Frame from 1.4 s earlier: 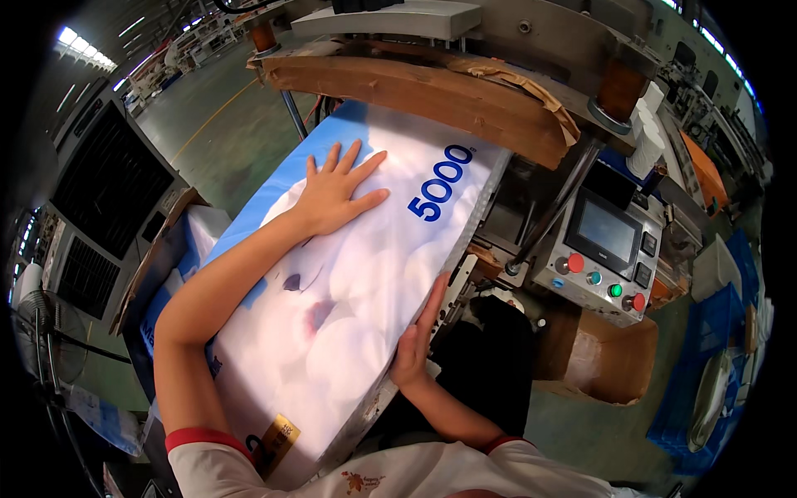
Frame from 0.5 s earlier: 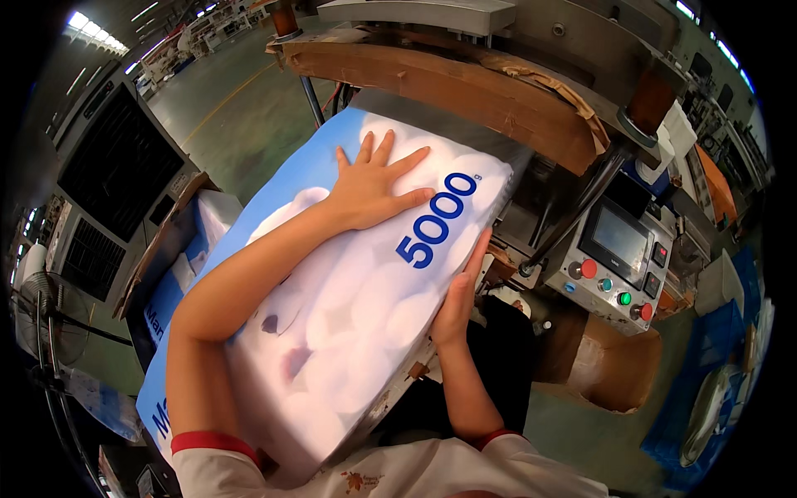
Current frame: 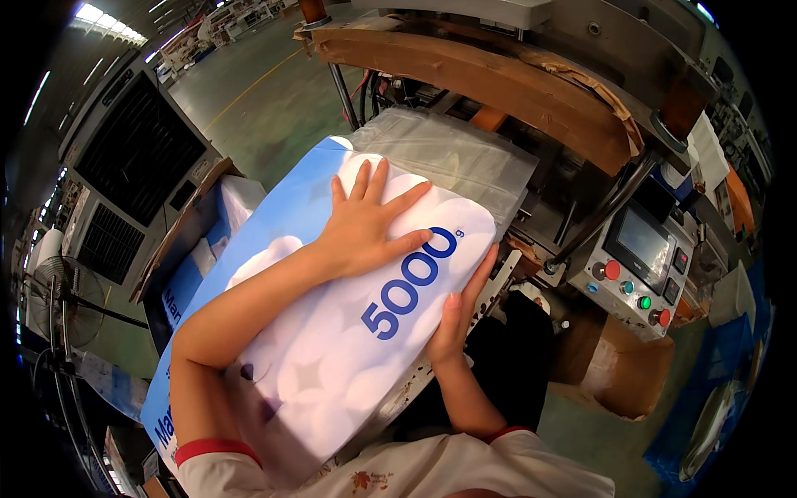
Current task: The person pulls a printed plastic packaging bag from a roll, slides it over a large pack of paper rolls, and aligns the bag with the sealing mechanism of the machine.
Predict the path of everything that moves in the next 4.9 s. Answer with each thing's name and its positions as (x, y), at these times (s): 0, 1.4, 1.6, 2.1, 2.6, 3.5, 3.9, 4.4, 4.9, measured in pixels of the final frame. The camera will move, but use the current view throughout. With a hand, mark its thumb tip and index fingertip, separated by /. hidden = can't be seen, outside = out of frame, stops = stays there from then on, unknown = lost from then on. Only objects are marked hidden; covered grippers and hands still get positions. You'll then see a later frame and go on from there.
blue and white printed pack of paper rolls: (321, 314) (322, 301) (330, 294) (338, 299) (328, 333) stops
blue and white printed plastic bag: (202, 255) (202, 255) (202, 255) (202, 255) hidden hidden (235, 215) (312, 221) (377, 260)
left hand: (424, 240)/(422, 186) (444, 390)/(450, 377) (450, 383)/(456, 369) (481, 322)/(490, 315) (389, 109)/(405, 58) (266, 201)/(253, 198) (238, 182)/(232, 192) (292, 183)/(317, 176) (486, 356)/(509, 322)
right hand: (455, 295)/(491, 246) (405, 354)/(412, 318) (405, 338)/(415, 308) (449, 275)/(451, 259) (576, 279)/(562, 236) (553, 311)/(550, 300) (528, 322)/(530, 315) (533, 318)/(523, 312) (526, 359)/(522, 337)

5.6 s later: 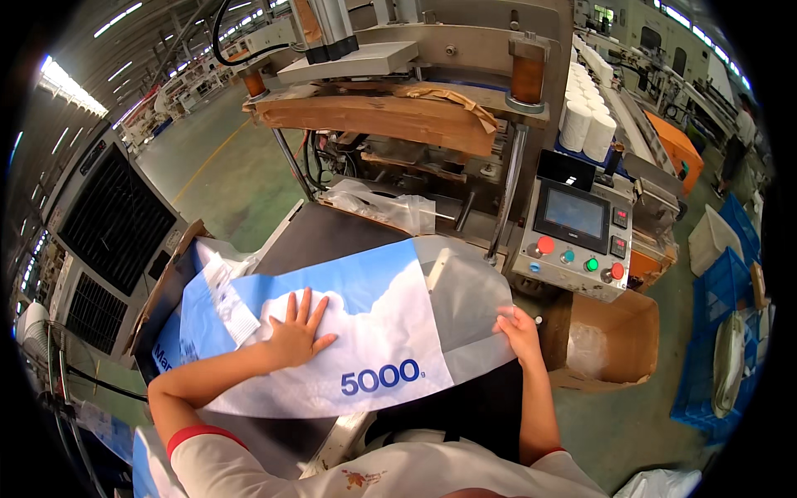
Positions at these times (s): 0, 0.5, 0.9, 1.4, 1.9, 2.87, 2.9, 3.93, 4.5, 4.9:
blue and white printed plastic bag: (339, 330) (303, 359) (303, 353) (309, 348) (315, 344) (298, 352) (297, 349) (360, 275) (364, 260) (362, 259)
clear plastic offcut strip: (380, 207) (385, 204) (441, 224) (645, 341) (652, 368) stops
left hand: (334, 341)/(322, 302) (326, 365)/(331, 332) (324, 363)/(328, 330) unknown
right hand: (499, 316)/(495, 309) (416, 229)/(418, 222) (516, 267)/(504, 265) (625, 340)/(621, 339) (444, 279)/(448, 274) (378, 251)/(365, 243) (374, 255)/(362, 249) (478, 167)/(477, 163) (476, 176)/(475, 174) (467, 158)/(470, 152)

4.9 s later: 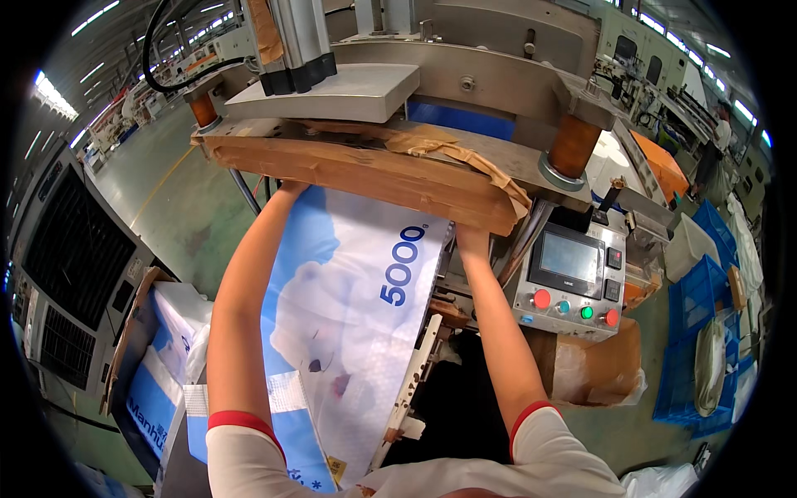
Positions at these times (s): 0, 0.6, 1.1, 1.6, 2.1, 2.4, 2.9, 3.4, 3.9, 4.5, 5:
left hand: (318, 158)/(314, 144) (313, 156)/(308, 143) (300, 161)/(295, 142) (372, 270)/(363, 233) unknown
right hand: (457, 202)/(459, 193) (445, 202)/(452, 190) (430, 205)/(447, 187) (569, 389)/(572, 341) unknown

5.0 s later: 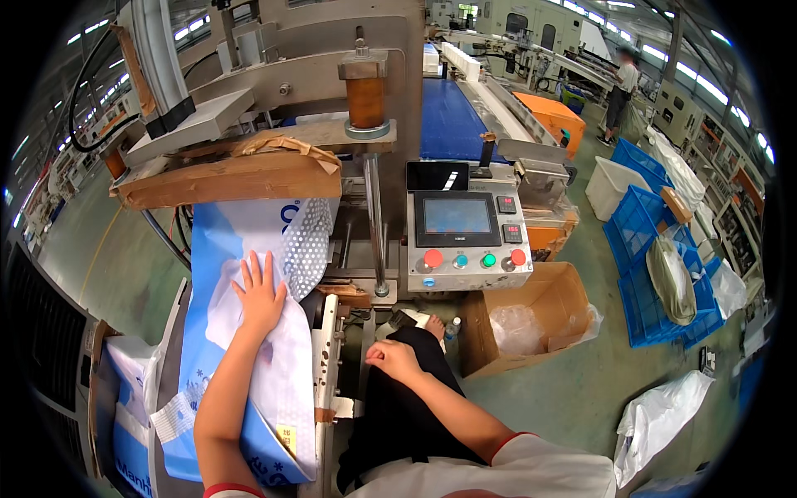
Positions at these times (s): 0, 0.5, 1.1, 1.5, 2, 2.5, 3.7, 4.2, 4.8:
blue and white printed plastic bag: (253, 336) (254, 336) (251, 338) (251, 338) (251, 338) hidden (239, 310) (247, 312) (241, 340)
right hand: (368, 360)/(372, 355) (372, 358)/(371, 353) (373, 359)/(370, 347) (373, 355)/(373, 353) (367, 355)/(375, 352) (367, 354)/(376, 354) (349, 338)/(350, 324) (283, 345)/(297, 303) (293, 350)/(302, 307)

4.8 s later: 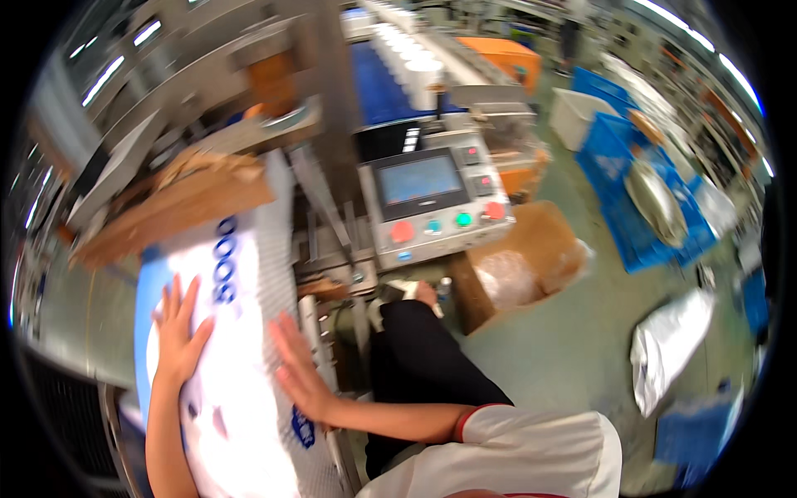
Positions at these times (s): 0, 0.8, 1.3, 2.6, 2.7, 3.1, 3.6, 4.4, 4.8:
blue and white printed plastic bag: (227, 373) (238, 393) (241, 421) (251, 460) (251, 464) (240, 444) (237, 420) (226, 400) (226, 400)
right hand: (277, 371)/(275, 322) (291, 374)/(285, 326) (280, 366)/(275, 312) (288, 420)/(282, 369) (292, 433)/(284, 385) (282, 416)/(277, 371) (279, 390)/(274, 348) (389, 322)/(392, 296) (380, 332)/(380, 312)

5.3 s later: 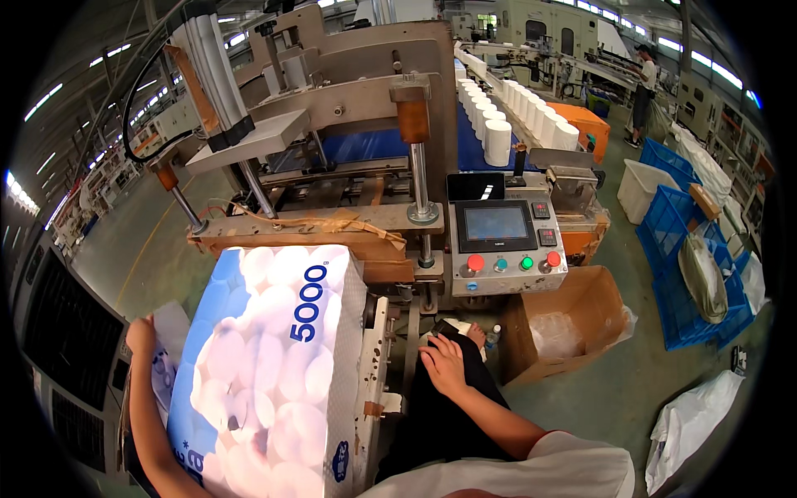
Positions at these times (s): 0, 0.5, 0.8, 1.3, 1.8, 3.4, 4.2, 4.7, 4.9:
blue and white printed plastic bag: (164, 355) (275, 358) (305, 351) (367, 350) (319, 380) (279, 443) (287, 445) (285, 419) (284, 386)
clear plastic offcut strip: hidden hidden hidden (356, 243) (356, 243) (585, 312) hidden hidden hidden
left hand: (143, 307)/(141, 315) (272, 347)/(296, 351) (355, 388)/(364, 359) (297, 348)/(291, 303) (278, 392)/(254, 361) (316, 409)/(302, 376) (301, 408)/(275, 369) (252, 312)/(238, 315) (237, 276)/(231, 286)
right hand: (422, 357)/(422, 349) (444, 362)/(410, 356) (485, 371)/(430, 352) (536, 343)/(523, 320) (468, 346)/(466, 347) (567, 329)/(571, 331) (359, 324)/(348, 310) (376, 307)/(377, 314) (389, 268)/(395, 279)

